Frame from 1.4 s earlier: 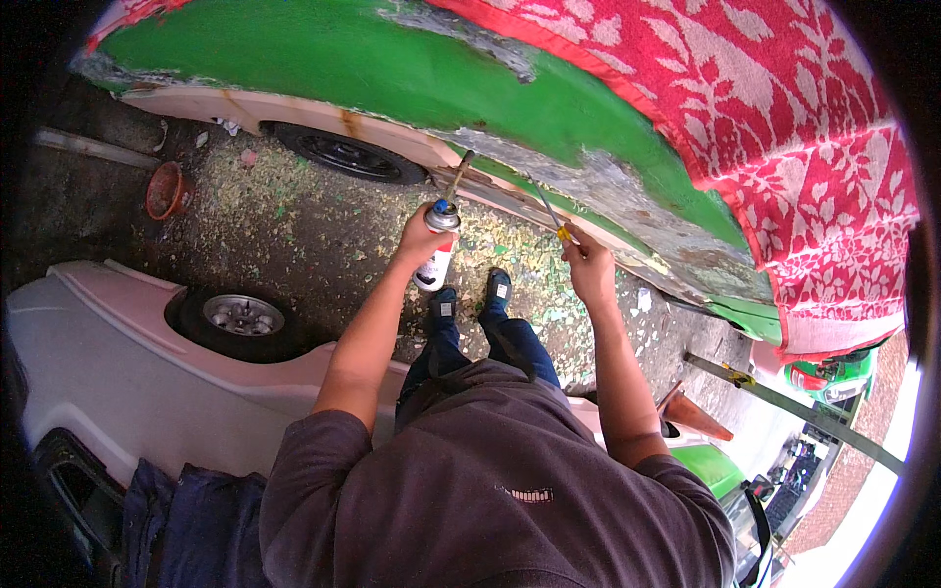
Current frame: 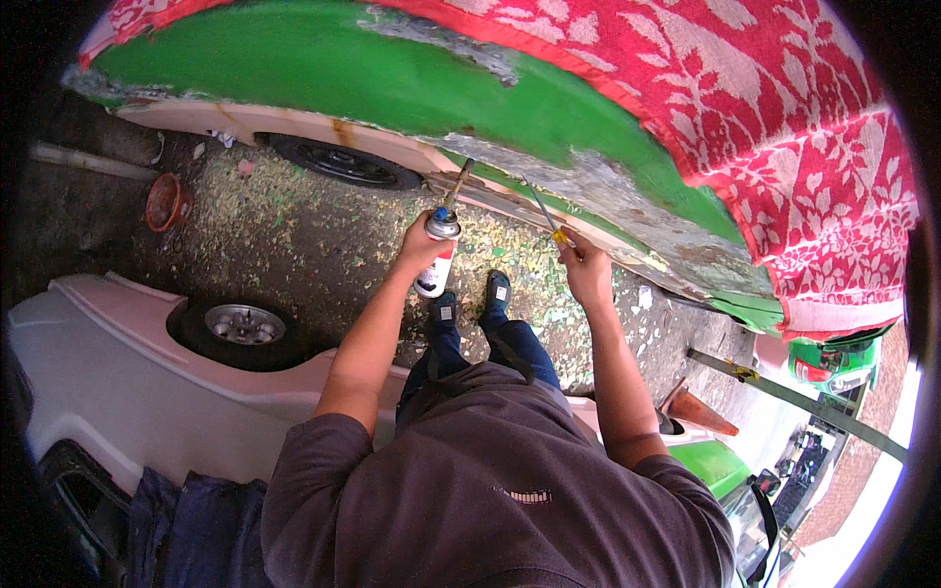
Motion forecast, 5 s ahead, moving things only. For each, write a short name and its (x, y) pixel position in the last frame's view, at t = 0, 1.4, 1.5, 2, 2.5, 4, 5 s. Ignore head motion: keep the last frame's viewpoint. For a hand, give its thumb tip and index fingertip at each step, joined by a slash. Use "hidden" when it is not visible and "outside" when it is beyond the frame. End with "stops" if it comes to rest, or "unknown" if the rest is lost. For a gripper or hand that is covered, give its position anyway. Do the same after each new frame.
butane torch with white gas canister: (440, 238) (423, 264) (422, 265) (418, 258) (421, 260) (418, 254) (417, 247)
yellow-handled screwdriver: (553, 226) (516, 204) (518, 206) (511, 201) (507, 205) (504, 198) (494, 193)
left hand: (455, 243)/(446, 221) (437, 278)/(422, 242) (438, 275)/(425, 238) (430, 268)/(420, 235) (434, 271)/(422, 237) (431, 262)/(419, 232) (432, 255)/(419, 228)
right hand: (562, 247)/(565, 230) (527, 217)/(522, 205) (525, 215)/(521, 204) (519, 212)/(518, 205) (518, 222)/(516, 205) (514, 212)/(510, 199) (509, 207)/(507, 195)

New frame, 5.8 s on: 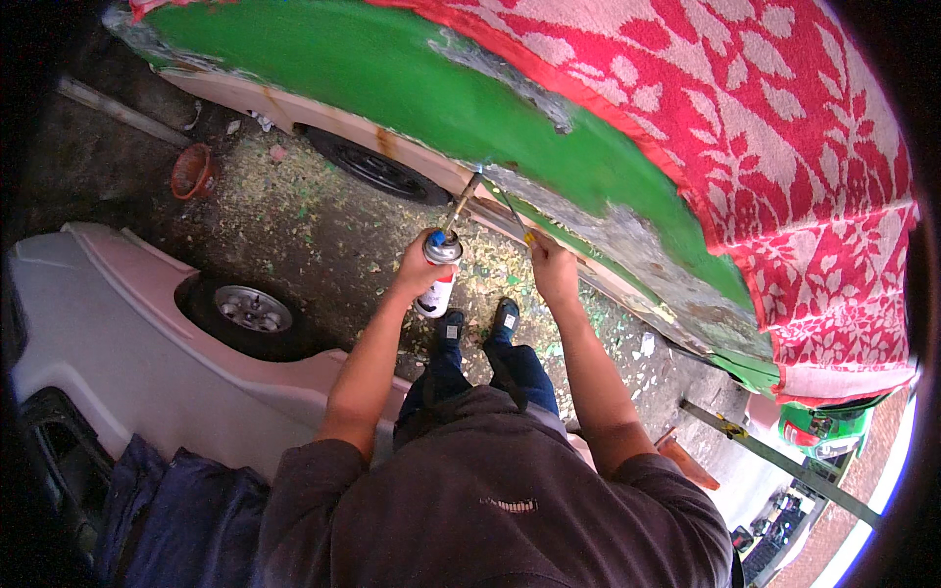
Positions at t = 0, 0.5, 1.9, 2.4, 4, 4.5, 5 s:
butane torch with white gas canister: (441, 259) (445, 254) (441, 249) (445, 251) (413, 243) (392, 231) (391, 229)
yellow-handled screwdriver: (523, 229) (527, 230) (548, 252) (549, 255) (541, 256) (518, 256) (516, 253)
left hand: (454, 269)/(446, 238) (458, 264)/(450, 237) (453, 255)/(444, 231) (458, 259)/(450, 234) (426, 248)/(416, 225) (404, 234)/(398, 211) (403, 233)/(397, 211)
right hand: (533, 243)/(533, 231) (537, 245)/(537, 232) (552, 271)/(560, 256) (555, 277)/(562, 260) (546, 278)/(551, 259) (521, 276)/(532, 258) (521, 272)/(530, 254)

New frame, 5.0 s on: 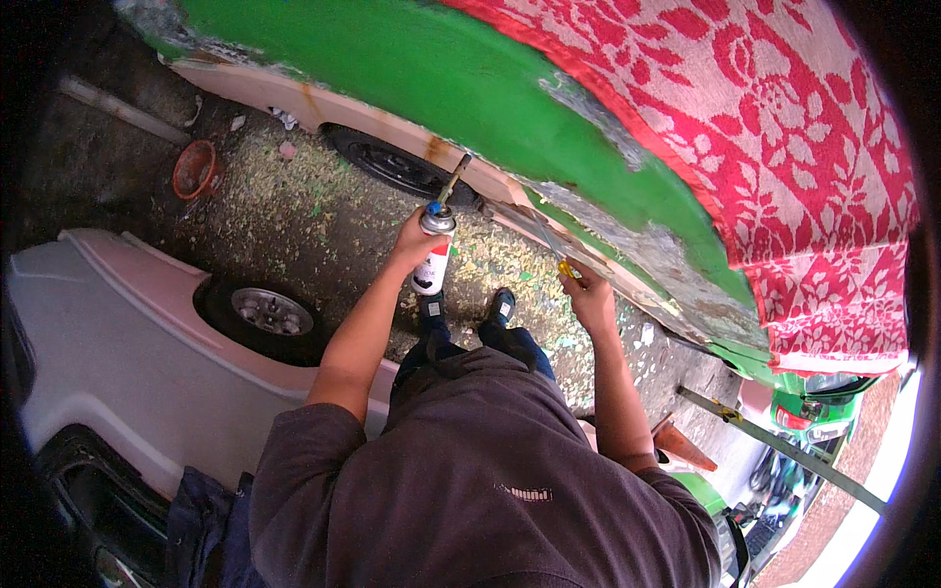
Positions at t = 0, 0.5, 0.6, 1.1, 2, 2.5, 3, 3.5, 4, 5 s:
butane torch with white gas canister: (435, 234) (446, 238) (446, 240) (455, 245) (442, 244) (428, 247) (440, 248) (447, 243) (448, 243) (420, 241)
yellow-handled screwdriver: (559, 259) (568, 263) (567, 264) (568, 266) (545, 224) (540, 221) (549, 231) (565, 249) (558, 248) (520, 219)
left hand: (448, 238)/(440, 216) (458, 244)/(452, 221) (460, 246)/(452, 224) (469, 253)/(463, 228) (452, 253)/(447, 226) (440, 254)/(437, 223) (449, 259)/(447, 229) (459, 253)/(456, 227) (459, 252)/(455, 226) (429, 253)/(423, 221)
right hand: (564, 276)/(570, 259) (570, 281)/(576, 265) (570, 281)/(576, 266) (571, 284)/(578, 270) (551, 240)/(553, 226) (544, 228)/(546, 215) (554, 247)/(557, 232) (570, 266)/(574, 253) (564, 264)/(567, 250) (530, 234)/(531, 219)

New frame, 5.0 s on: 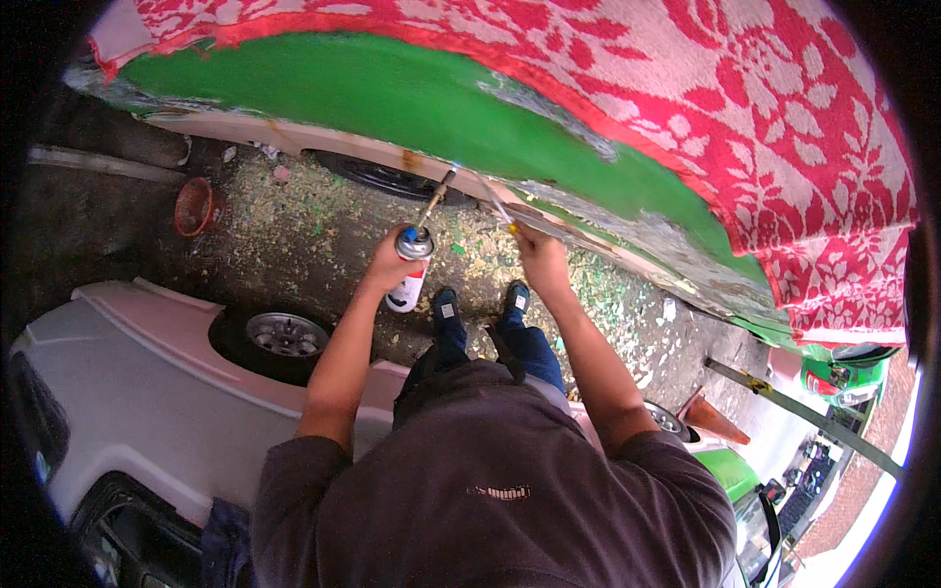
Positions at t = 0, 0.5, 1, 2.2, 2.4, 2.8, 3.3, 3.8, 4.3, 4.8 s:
yellow-handled screwdriver: (509, 220) (529, 230) (526, 228) (528, 228) (528, 227) (525, 227) (528, 228) (528, 223) (525, 220) (541, 232)
right hand: (520, 235)/(521, 219) (537, 246)/(538, 231) (529, 235)/(529, 221) (533, 237)/(534, 224) (535, 242)/(535, 229) (531, 239)/(533, 226) (532, 234)/(532, 222) (533, 234)/(533, 222) (536, 232)/(537, 222) (547, 245)/(548, 233)

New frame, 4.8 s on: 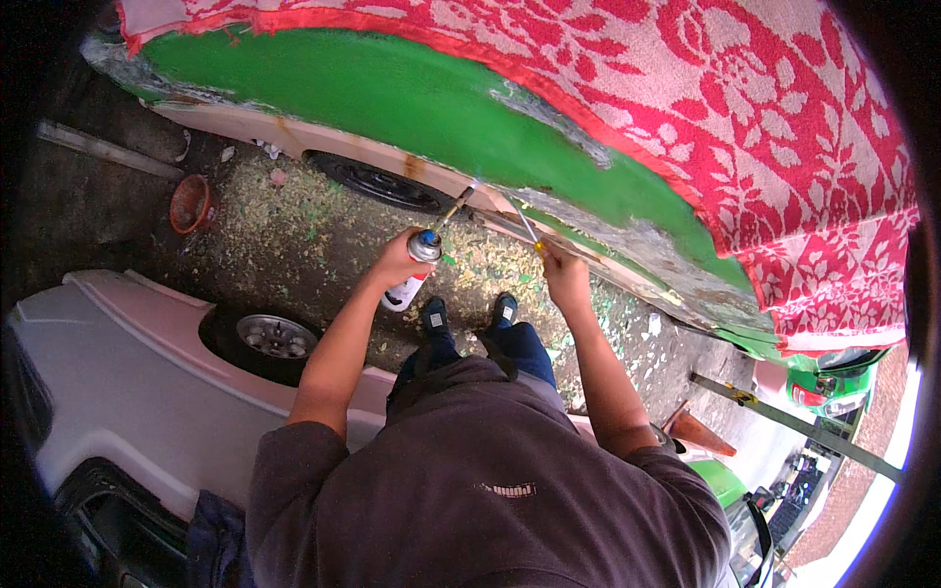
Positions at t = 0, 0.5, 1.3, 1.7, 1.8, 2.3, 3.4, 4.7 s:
yellow-handled screwdriver: (534, 240) (554, 252) (545, 254) (544, 252) (545, 253) (546, 253) (532, 242) (523, 224)
right hand: (540, 252)/(541, 241) (563, 267)/(564, 256) (548, 275)/(556, 257) (547, 275)/(557, 255) (547, 275)/(557, 254) (548, 275)/(558, 256) (540, 261)/(544, 242) (530, 238)/(528, 233)

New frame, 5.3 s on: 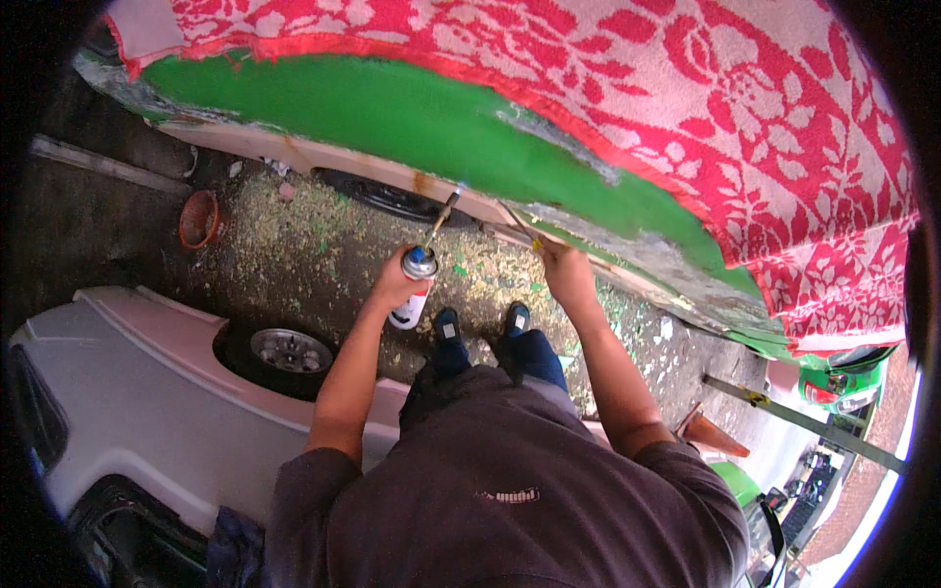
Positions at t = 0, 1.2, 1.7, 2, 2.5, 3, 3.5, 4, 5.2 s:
yellow-handled screwdriver: (531, 238) (538, 249) (520, 238) (515, 236) (509, 238) (510, 237) (521, 239) (518, 238) (510, 238)
left hand: (431, 280)/(419, 246) (448, 275)/(441, 246) (435, 277)/(425, 247) (424, 280)/(412, 249) (422, 277)/(409, 245) (421, 281)/(410, 248) (422, 278)/(412, 245) (424, 283)/(414, 248) (433, 282)/(422, 250)
right hand: (536, 243)/(535, 240) (545, 268)/(550, 248) (526, 252)/(526, 234) (524, 253)/(525, 237) (520, 252)/(521, 236) (522, 246)/(521, 230) (526, 254)/(526, 239) stops

